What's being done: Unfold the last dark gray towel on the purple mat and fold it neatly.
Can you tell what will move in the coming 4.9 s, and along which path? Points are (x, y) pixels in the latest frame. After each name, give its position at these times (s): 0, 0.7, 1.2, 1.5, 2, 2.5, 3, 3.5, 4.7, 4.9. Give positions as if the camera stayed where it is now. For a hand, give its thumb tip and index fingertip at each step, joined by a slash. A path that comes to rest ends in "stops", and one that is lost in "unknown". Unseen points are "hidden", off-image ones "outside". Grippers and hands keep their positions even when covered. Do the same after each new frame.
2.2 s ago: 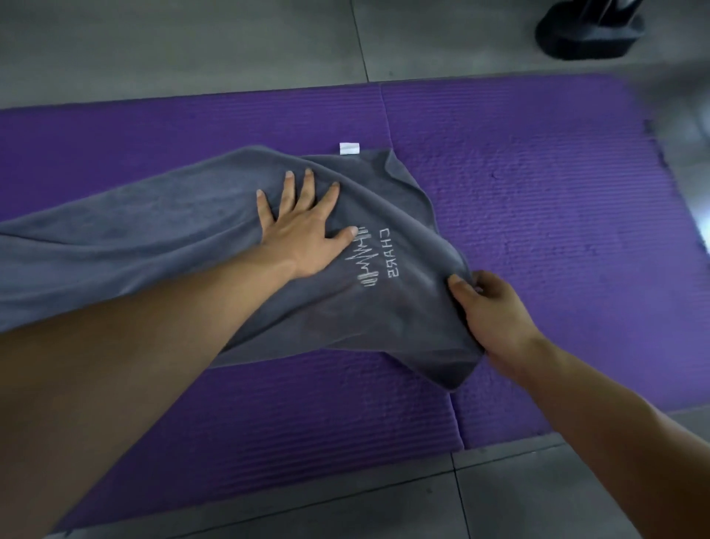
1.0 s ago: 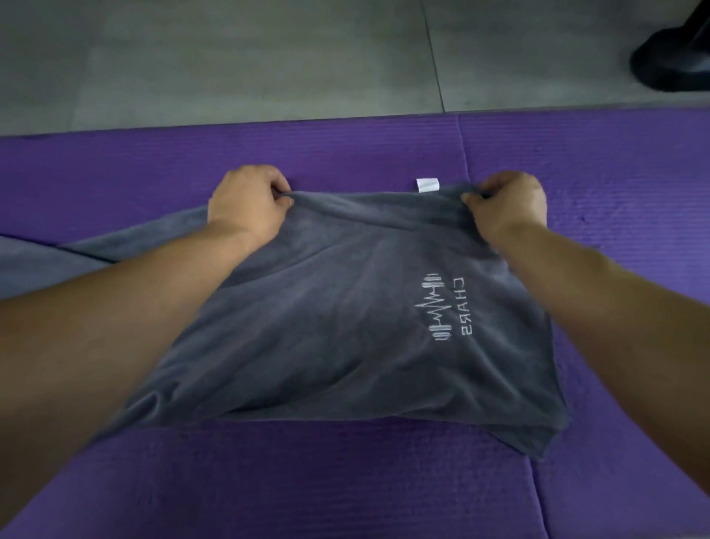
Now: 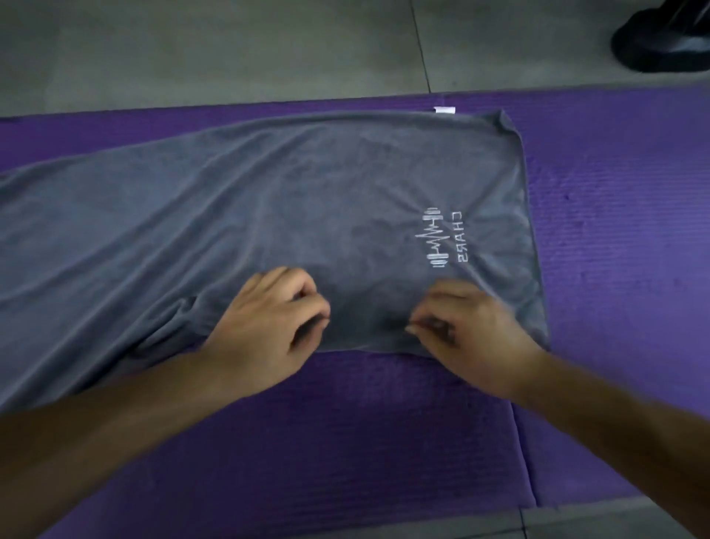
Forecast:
dark gray towel with white logo: (227, 228) (213, 241) (214, 239) (211, 237) (211, 247) (231, 249) (211, 246) (219, 241) (230, 245) (234, 242)
left hand: (322, 322)/(321, 322) (276, 325)/(277, 324) (257, 327)/(279, 329) (291, 346)/(291, 324) (269, 367)/(268, 326) (132, 421)/(132, 395) (128, 353)/(126, 341) (143, 389)/(146, 358) (284, 333)/(269, 278) (286, 335)/(264, 278)
right hand: (412, 323)/(416, 324) (430, 347)/(436, 348) (427, 351)/(432, 346) (434, 357)/(437, 355) (469, 401)/(474, 400) (341, 394)/(349, 381) (369, 351)/(354, 354) (341, 362)/(346, 347) (469, 369)/(493, 312) (497, 357)/(507, 307)

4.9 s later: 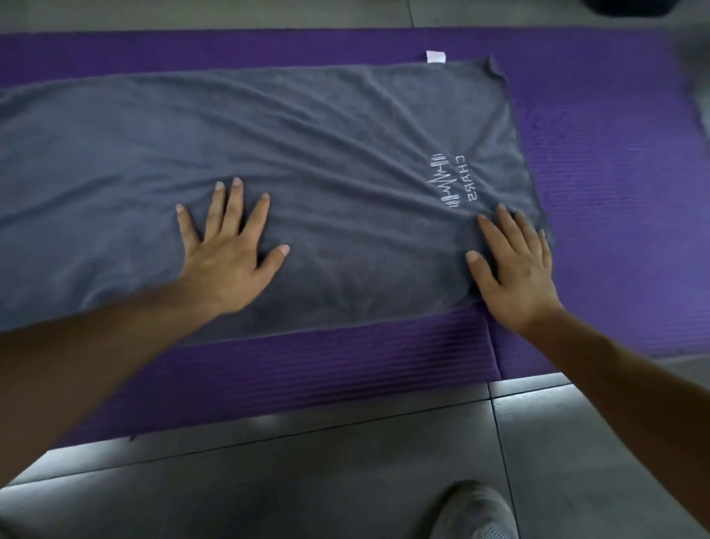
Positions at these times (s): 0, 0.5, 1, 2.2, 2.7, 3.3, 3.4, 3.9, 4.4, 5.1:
dark gray towel with white logo: (227, 172) (266, 211) (266, 211) (149, 246) (86, 217) (170, 204) (218, 201) (288, 197) (310, 203) (318, 211)
left hand: (284, 244)/(261, 196) (285, 193)/(256, 155) (208, 196)/(191, 168) outside outside outside outside (421, 267)/(418, 271) (505, 289)/(497, 285) (452, 281)/(447, 276)
right hand: (471, 255)/(481, 219) (428, 156)/(433, 123) (336, 178)/(338, 162) outside outside outside outside (384, 31)/(369, 5) (462, 69)/(458, 28) (469, 90)/(463, 83)

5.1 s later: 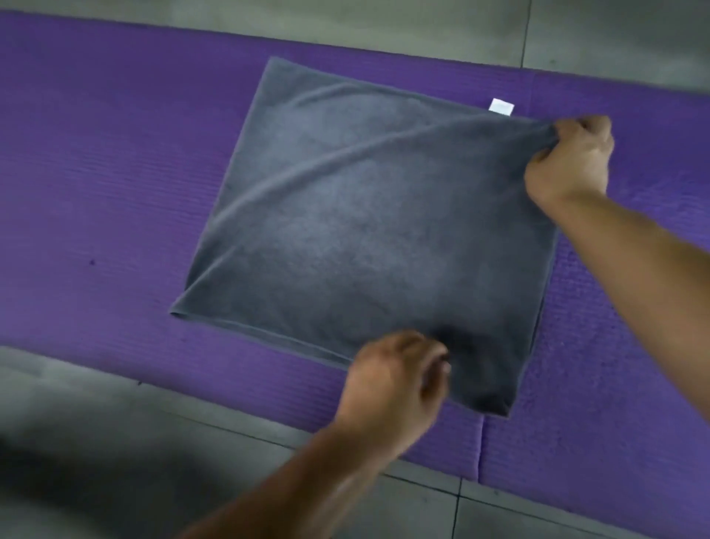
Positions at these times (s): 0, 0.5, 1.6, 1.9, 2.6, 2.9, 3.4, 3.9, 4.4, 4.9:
dark gray towel with white logo: (372, 228) (372, 213) (318, 258) (294, 257) (223, 236) (209, 227) (219, 219) (319, 224) (312, 234) (312, 234)
left hand: (447, 364)/(446, 356) (172, 292)/(173, 326) (142, 318)/(132, 326) (147, 314)/(142, 323) (90, 306)/(92, 318) (66, 304)/(69, 312) (251, 334)/(244, 338) (388, 380)/(383, 376) (369, 361)/(363, 354) (295, 315)/(271, 271)
right hand: (558, 155)/(556, 143) (323, 295)/(335, 283) (300, 239)/(298, 237) (238, 103)/(249, 82) (172, 59)/(174, 57) (140, 48)/(144, 39) outside/(292, 12) (462, 98)/(426, 95) (410, 140)/(414, 127) (299, 153)/(294, 119)

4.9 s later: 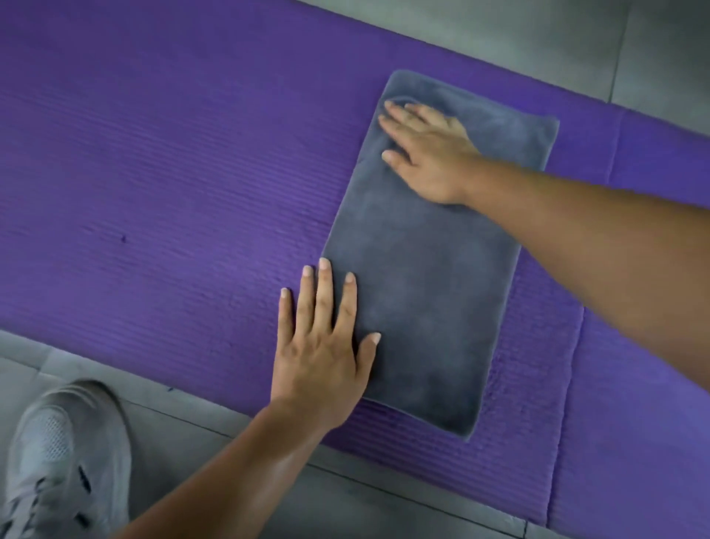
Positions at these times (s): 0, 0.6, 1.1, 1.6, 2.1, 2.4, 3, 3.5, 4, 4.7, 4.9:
dark gray towel with white logo: (427, 250) (404, 242) (422, 246) (422, 246) (411, 251) (404, 245) (419, 214) (444, 229) (442, 240) stops
left hand: (369, 330)/(341, 277) (310, 326)/(286, 344) (332, 294)/(294, 265) (363, 313)/(327, 259) (321, 304)/(297, 276) (309, 304)/(296, 308) (395, 347)/(386, 343) (423, 342)/(411, 311) (427, 357)/(399, 294) (431, 357)/(402, 292) (422, 330)/(406, 288)
right hand: (386, 151)/(381, 113) (380, 102)/(381, 94) (320, 196)/(315, 169) (401, 173)/(408, 128) (376, 120)/(357, 102) (383, 104)/(385, 95) (476, 53)/(447, 59) (498, 145)/(505, 129) (415, 193)/(418, 149) (428, 192)/(436, 147) (439, 250)/(440, 201)

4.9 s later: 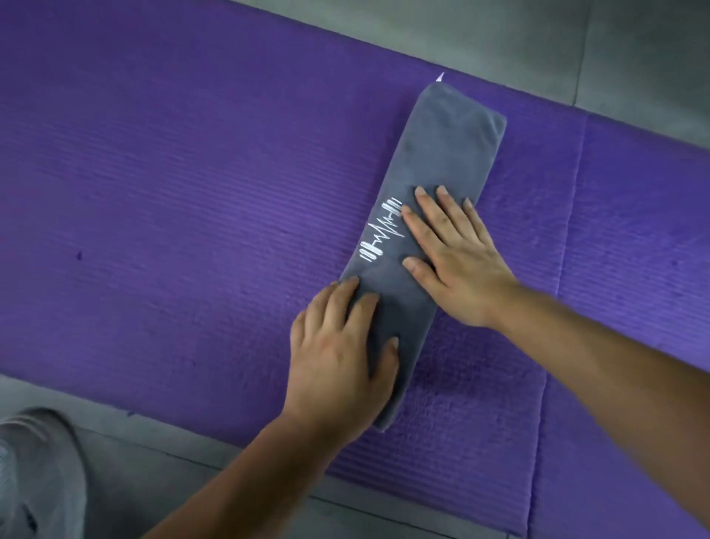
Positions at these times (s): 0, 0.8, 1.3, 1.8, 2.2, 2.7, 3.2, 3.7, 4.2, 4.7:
dark gray towel with white logo: (405, 244) (425, 258) (473, 219) (524, 287) (409, 240) (411, 237) (435, 246) (426, 250) stops
left hand: (391, 341)/(375, 298) (425, 220)/(422, 220) (453, 229)/(441, 138) (491, 228)/(446, 181) (429, 170)/(394, 164) (382, 218)/(377, 235) (411, 250)/(407, 265) (406, 220)/(399, 158) (408, 206)/(372, 148) (419, 184)/(401, 178)
right hand: (408, 258)/(408, 208) (465, 251)/(468, 234) (502, 246)/(561, 152) (619, 273)/(614, 221) (458, 183)/(472, 174) (442, 236)/(478, 180) (461, 234)/(503, 176) (438, 227)/(462, 171) (464, 223)/(461, 181) (450, 188)/(463, 178)

